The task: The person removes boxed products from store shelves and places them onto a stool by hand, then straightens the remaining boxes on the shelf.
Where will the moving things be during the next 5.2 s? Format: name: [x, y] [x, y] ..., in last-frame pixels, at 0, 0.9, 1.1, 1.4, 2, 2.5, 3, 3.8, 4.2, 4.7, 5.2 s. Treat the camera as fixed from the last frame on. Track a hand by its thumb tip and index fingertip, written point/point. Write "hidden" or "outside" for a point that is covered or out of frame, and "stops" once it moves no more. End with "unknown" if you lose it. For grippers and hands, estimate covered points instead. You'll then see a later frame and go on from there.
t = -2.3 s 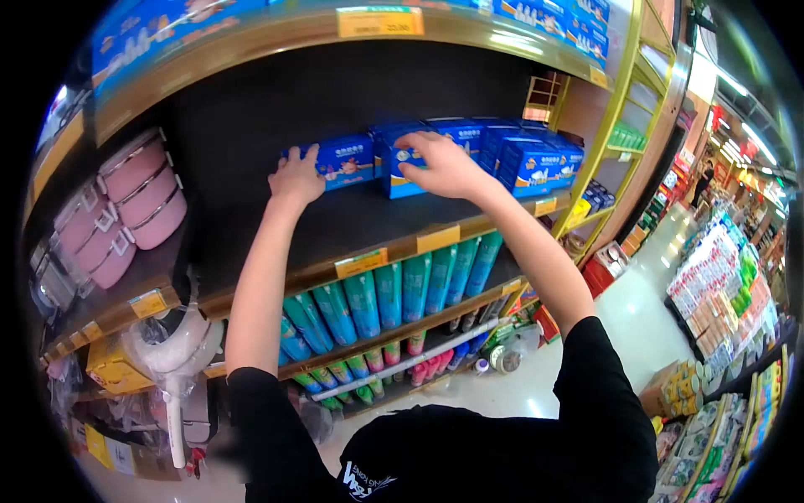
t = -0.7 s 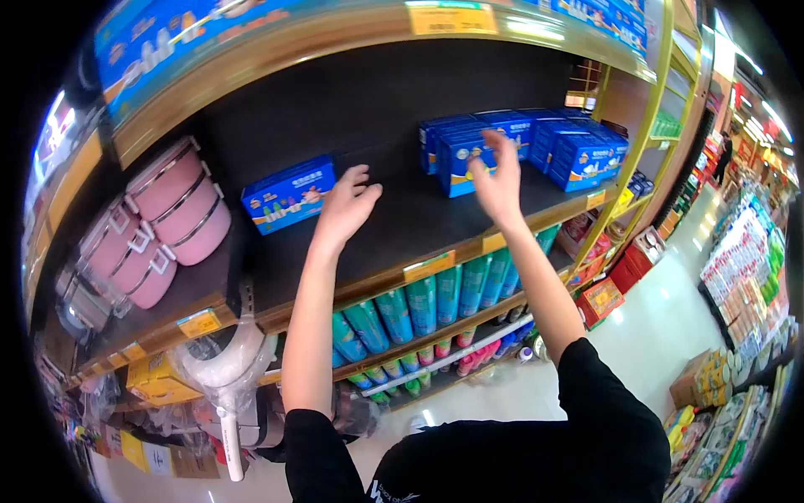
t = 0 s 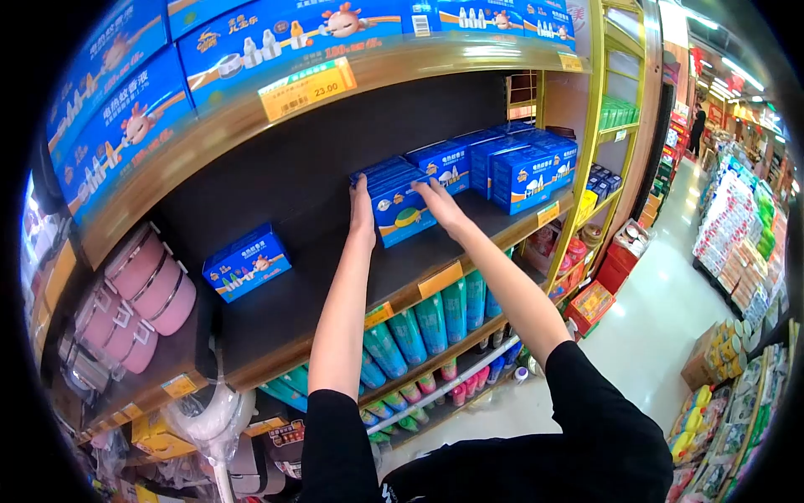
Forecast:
small blue box with green-yellow picture: [404, 211] [388, 223] [335, 244] [332, 245] [336, 246] [401, 337] [522, 502] hidden hidden hidden outside
small blue box with green-yellow picture: [394, 184] [377, 193] [322, 213] [321, 215] [331, 223] stops
small blue box with green-yellow picture: [382, 171] [368, 181] [314, 200] [313, 200] [321, 200] stops
left hand: [358, 176]/[367, 178] [337, 185]/[356, 184] [289, 202]/[312, 200] [286, 209]/[303, 207] [295, 237]/[307, 233] [385, 401]/[345, 337] outside/[476, 495] unknown
right hand: [416, 181]/[423, 180] [383, 190]/[375, 194] [339, 212]/[351, 204] [335, 216]/[347, 204] [347, 214]/[356, 207] [429, 375]/[458, 317] outside unknown

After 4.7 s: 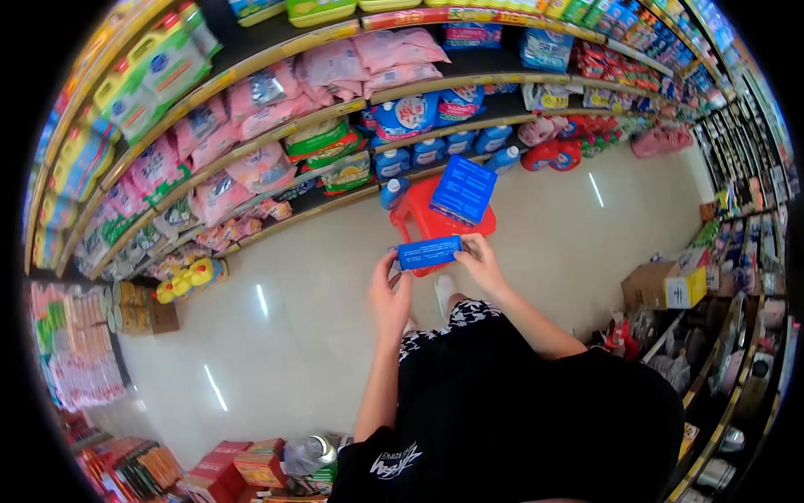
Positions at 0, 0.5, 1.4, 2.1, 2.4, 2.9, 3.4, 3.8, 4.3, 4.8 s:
small blue box with green-yellow picture: [430, 254] [454, 238] [456, 225] stops
left hand: [407, 271]/[395, 252] [446, 226]/[441, 219] [419, 253]/[418, 252] [412, 470]/[408, 461] [404, 499]/[400, 493] outside outside outside unknown
right hand: [455, 254]/[456, 239] [473, 235]/[472, 238] [466, 240]/[466, 243] [358, 388]/[358, 385] [330, 437]/[332, 436] outside outside unknown

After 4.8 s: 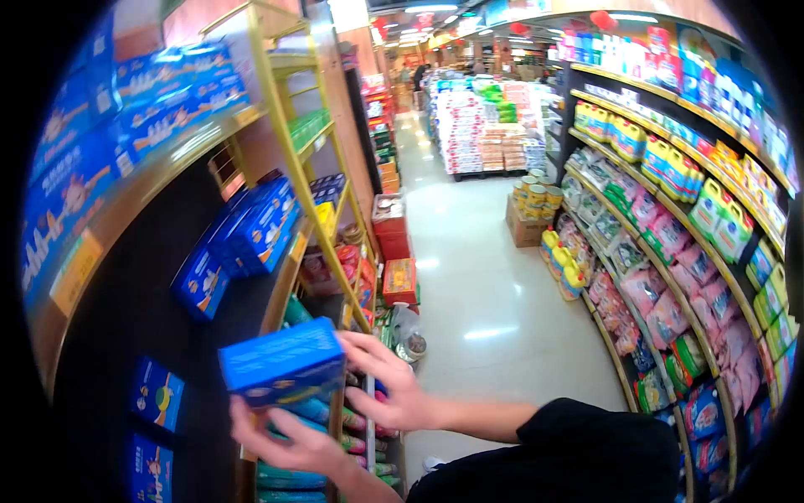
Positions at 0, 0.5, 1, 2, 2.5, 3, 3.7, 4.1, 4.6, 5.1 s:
small blue box with green-yellow picture: [284, 365] [547, 381] [609, 385] [658, 432] [631, 466] stops
left hand: [269, 408]/[234, 395] [545, 389]/[535, 370] [612, 381]/[608, 372] [675, 407]/[675, 404] [652, 452]/[650, 451] [655, 449]/[652, 446] [651, 443]/[647, 443] [535, 400]/[535, 402] [459, 443]/[462, 441] [390, 388]/[388, 388]
right hand: [354, 391]/[339, 339] [582, 429]/[598, 394] [635, 413]/[648, 394] [678, 434]/[677, 438] [652, 475]/[647, 475] [654, 475]/[648, 474] [626, 495]/[622, 497] [607, 451]/[605, 453] [542, 409]/[541, 410] [452, 343]/[448, 347]

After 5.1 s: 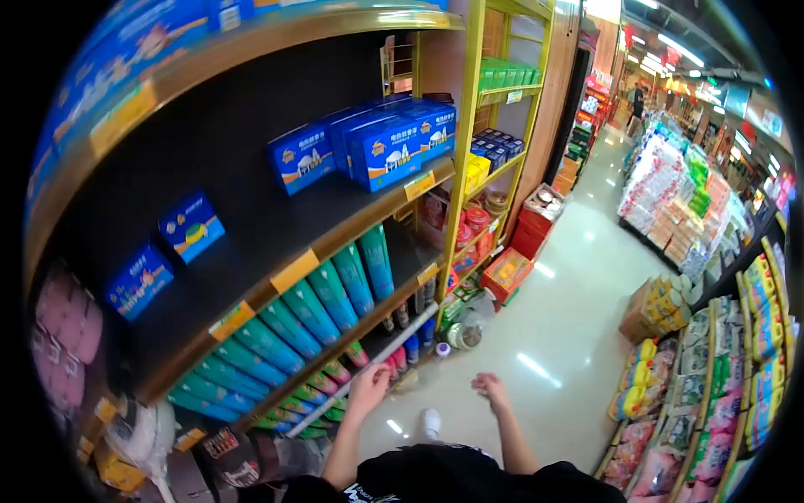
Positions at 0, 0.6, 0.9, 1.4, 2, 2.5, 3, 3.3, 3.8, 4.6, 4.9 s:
large blue mosquito repellent box: [387, 153] [387, 153] [387, 150] [421, 196] [562, 447] outside hidden hidden hidden hidden hidden
left hand: [388, 372]/[387, 369] [378, 192]/[359, 166] [387, 186]/[368, 152] [395, 225]/[382, 182] [495, 449]/[528, 418] outside unknown
right hand: [483, 376]/[479, 375] [438, 184]/[443, 155] [407, 170]/[426, 140] [453, 230]/[472, 203] [546, 499]/[586, 493] unknown

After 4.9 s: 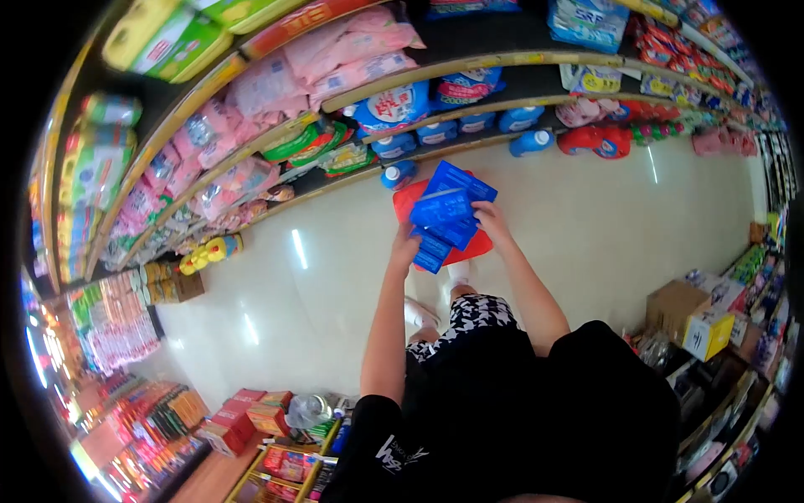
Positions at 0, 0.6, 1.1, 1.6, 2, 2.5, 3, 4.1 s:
left hand: [420, 237]/[411, 220] [334, 398]/[334, 387] [376, 458]/[376, 452] [384, 473]/[384, 466] [337, 494]/[336, 489] outside outside outside
right hand: [475, 214]/[472, 205] [328, 323]/[323, 315] outside outside outside outside outside outside

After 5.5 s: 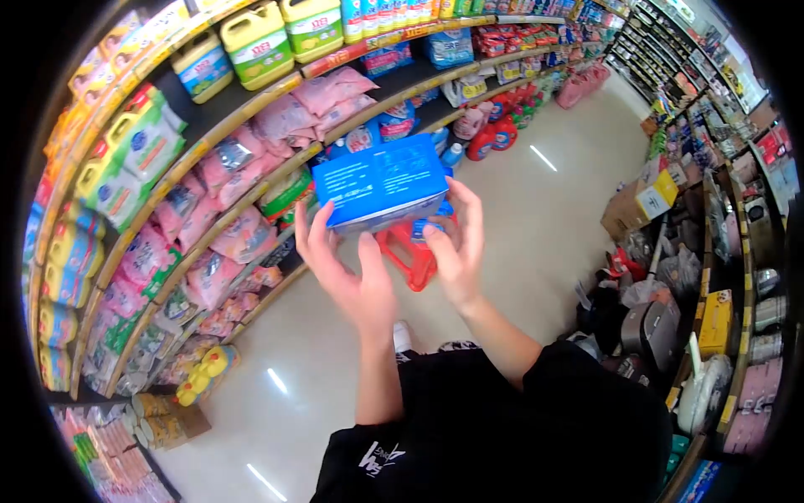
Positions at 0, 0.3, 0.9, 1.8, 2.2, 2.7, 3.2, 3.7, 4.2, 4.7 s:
large blue mosquito repellent box: [382, 185] [461, 189] [447, 211] [434, 207] [434, 207] hidden hidden hidden hidden hidden
left hand: [364, 235]/[330, 205] [428, 205]/[422, 185] [439, 214]/[434, 217] [425, 250]/[422, 255] [413, 366]/[411, 358] outside/[467, 501] outside unknown
right hand: [428, 229]/[452, 179] [489, 206]/[500, 181] [469, 198]/[463, 187] [467, 212]/[466, 201] [452, 278]/[449, 278] [420, 402]/[415, 402] outside outside unknown

